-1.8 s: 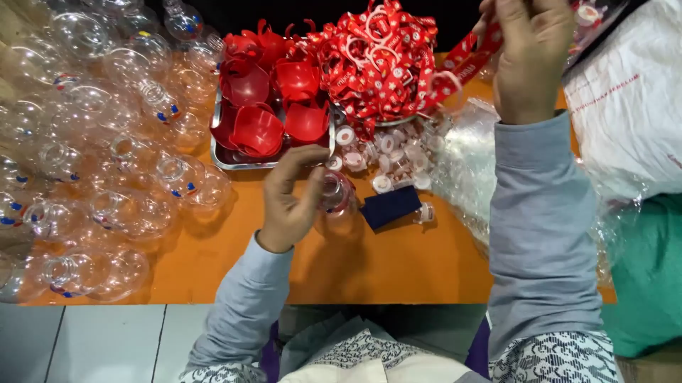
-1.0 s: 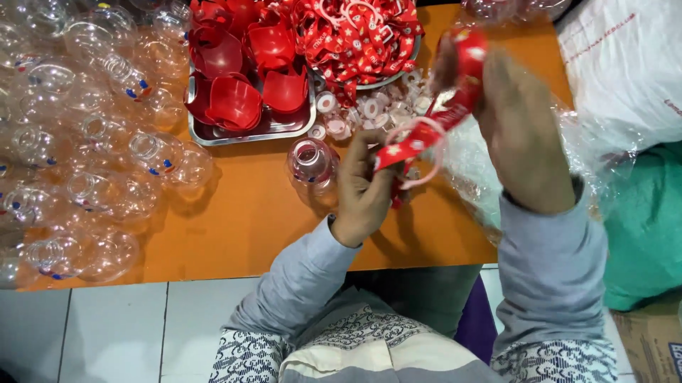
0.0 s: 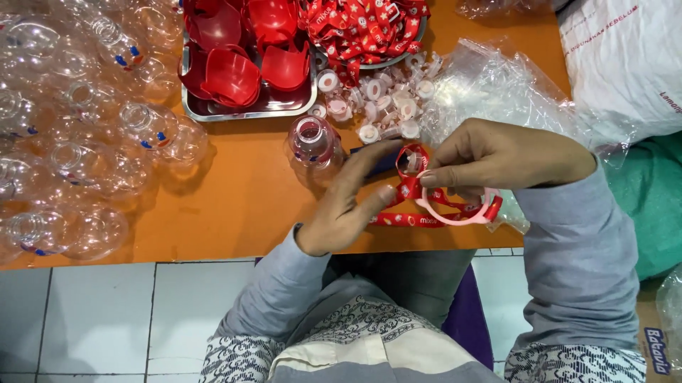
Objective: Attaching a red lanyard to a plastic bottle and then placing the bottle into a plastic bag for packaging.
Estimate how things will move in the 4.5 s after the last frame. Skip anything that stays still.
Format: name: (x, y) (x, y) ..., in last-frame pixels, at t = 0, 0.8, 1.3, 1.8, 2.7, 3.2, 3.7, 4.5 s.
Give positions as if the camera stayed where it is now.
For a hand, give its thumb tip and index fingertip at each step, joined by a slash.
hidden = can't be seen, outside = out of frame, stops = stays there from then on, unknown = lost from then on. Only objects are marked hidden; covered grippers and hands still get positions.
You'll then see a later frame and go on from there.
red printed lanyard with pink ring: (432, 200) (488, 131) (492, 117) (514, 122) (490, 136) (457, 172) (450, 164) (510, 143)
left hand: (392, 186)/(401, 144) (359, 164)/(361, 150) (347, 183)/(345, 163) (369, 214)/(385, 191) (419, 196)/(409, 153) (420, 141)/(421, 155) (364, 165)/(352, 159) (369, 224)/(370, 209)
right hand: (423, 185)/(447, 207) (633, 41)/(610, 52) (667, 54)/(652, 33) outside/(678, 49) (578, 58)/(539, 79) (490, 101)/(465, 112) (532, 111)/(516, 119) (663, 47)/(628, 49)

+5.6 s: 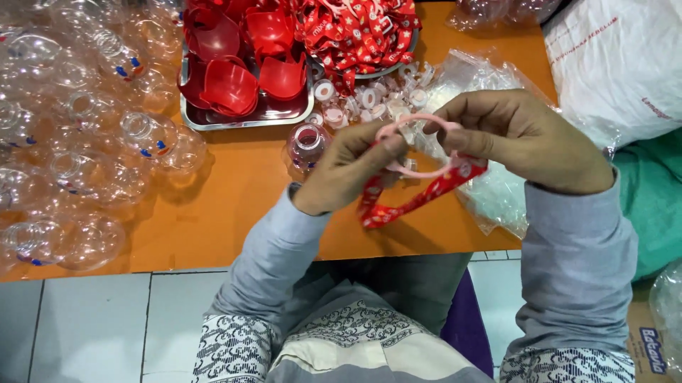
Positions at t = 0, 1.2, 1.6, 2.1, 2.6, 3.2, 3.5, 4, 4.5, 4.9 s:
red printed lanyard with pink ring: (421, 176) (366, 151) (364, 159) (357, 168) (369, 175) (376, 188) (369, 176) (356, 166) (359, 182) (363, 173)
left hand: (396, 143)/(405, 164) (243, 101)/(267, 96) (249, 109)/(272, 113) (281, 128)/(308, 133) (328, 141)/(355, 151) (354, 166)/(362, 182) (336, 154)/(343, 171) (324, 167)/(331, 129) (316, 162)/(330, 159) (312, 164)/(330, 168)
right hand: (449, 140)/(426, 136) (453, 213)/(461, 175) (434, 219)/(458, 188) (416, 219)/(438, 194) (392, 229)/(402, 195) (412, 149)/(404, 156) (446, 105)/(390, 131) (406, 172)/(393, 117) (416, 148)/(410, 148) (425, 151)/(408, 151)

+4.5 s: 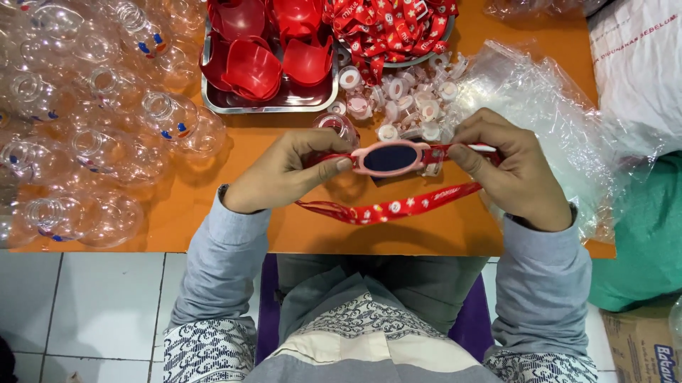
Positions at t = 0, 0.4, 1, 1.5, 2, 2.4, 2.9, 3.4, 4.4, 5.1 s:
red printed lanyard with pink ring: (389, 183) (394, 173) (369, 192) (339, 186) (335, 186) (340, 185) (331, 187) (338, 188) (345, 191) (352, 195)
clear plastic bottle with red cape: (336, 133) (336, 133) (336, 133) (336, 133) (336, 133) (337, 149) (335, 154) (339, 154) (344, 159) (345, 162)
left hand: (346, 160)/(360, 156) (341, 160)/(360, 166) (340, 170)/(343, 164) (319, 151)/(321, 146) (319, 146)/(313, 147) (331, 154)/(325, 154) (314, 145)/(316, 149) (315, 139)/(316, 150) (313, 148)/(311, 159) (321, 156)/(316, 166)
right hand: (453, 150)/(446, 150) (461, 154)/(443, 152) (402, 165)/(394, 160) (347, 154)/(348, 157) (341, 140)/(347, 145) (352, 136)/(358, 143) (348, 129)/(352, 140) (353, 121)/(360, 135) (360, 139)/(363, 155) (365, 140)/(370, 146)

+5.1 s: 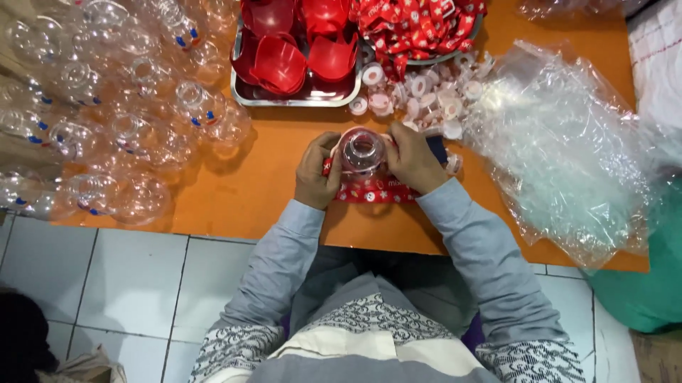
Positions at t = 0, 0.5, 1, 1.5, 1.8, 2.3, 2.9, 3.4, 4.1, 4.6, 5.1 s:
red printed lanyard with pink ring: (368, 189) (366, 188) (367, 186) (371, 188) (374, 193) (377, 190) (375, 187) (361, 192) (382, 183) (382, 181) (377, 181)
clear plastic bottle with red cape: (362, 156) (361, 156) (360, 150) (365, 156) (363, 151) (371, 151) (371, 146) (368, 148) (365, 140) stops
small white and clear bottle cap: (454, 164) (454, 164) (454, 164) (454, 164) (454, 164) (454, 164) (454, 164) (454, 164) (454, 164) (448, 155) (467, 100)
left hand: (339, 149)/(334, 159) (335, 141)/(331, 151) (337, 134)/(336, 142) (323, 131)/(333, 142) (382, 183)/(349, 115) (385, 177)/(372, 124) (383, 172)/(367, 121) (359, 161)/(360, 119) (380, 168)/(368, 110) (383, 165)/(373, 111) (379, 164)/(369, 116)
right hand: (383, 135)/(389, 142) (379, 135)/(380, 149) (390, 126)/(385, 146) (387, 153)/(391, 150) (382, 149)/(386, 151) (397, 131)/(396, 144) (400, 141)/(401, 152) (357, 175)/(375, 115) (461, 93)/(468, 86) (432, 158)/(448, 145) (451, 91)/(458, 87)

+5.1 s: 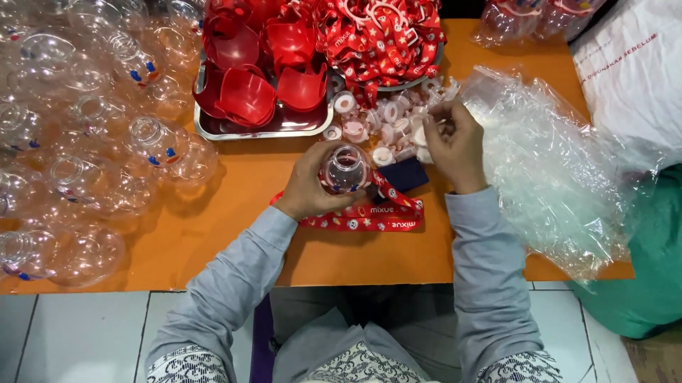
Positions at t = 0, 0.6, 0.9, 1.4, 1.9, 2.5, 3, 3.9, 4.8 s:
red printed lanyard with pink ring: (362, 215) (364, 211) (364, 210) (365, 211) (358, 213) (349, 217) stops
small white and clear bottle cap: (443, 126) (430, 135) (424, 139) (415, 146) (380, 144) (329, 163) (329, 164) (342, 161) (344, 160)
right hand: (427, 118)/(433, 114) (382, 133)/(405, 132) (395, 126)/(404, 122) (405, 153)/(404, 138) (371, 163)/(392, 149) (343, 174)/(344, 135) (346, 177)/(341, 131) (343, 180)/(351, 117) (346, 177)/(363, 110)

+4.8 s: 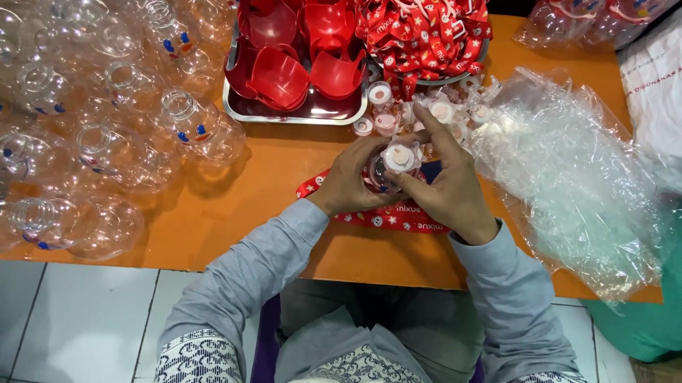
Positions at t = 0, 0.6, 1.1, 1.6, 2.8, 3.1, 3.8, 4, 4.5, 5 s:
clear plastic bottle with red cape: (390, 170) (392, 168) (383, 168) (400, 155) (394, 150) (399, 151) (397, 150) (399, 150) (396, 145) (399, 144)
small white and clear bottle cap: (401, 157) (399, 156) (376, 130) (416, 100) hidden hidden hidden hidden hidden hidden
left hand: (402, 196)/(393, 145) (404, 201)/(392, 138) (396, 178)/(383, 122) (376, 185)/(368, 103) (383, 192)/(378, 164) (369, 170)/(374, 163) (361, 192)/(364, 122) (393, 199)/(368, 120) (389, 178)/(377, 151) (397, 187)/(385, 147)
right hand: (387, 174)/(414, 105) (408, 174)/(421, 115) (386, 211)/(407, 125) (421, 181)/(431, 116) (428, 155)/(415, 163) (429, 166)/(418, 169) (438, 164)/(440, 129) (386, 185)/(467, 116) (366, 162)/(432, 113) (372, 178)/(467, 110)

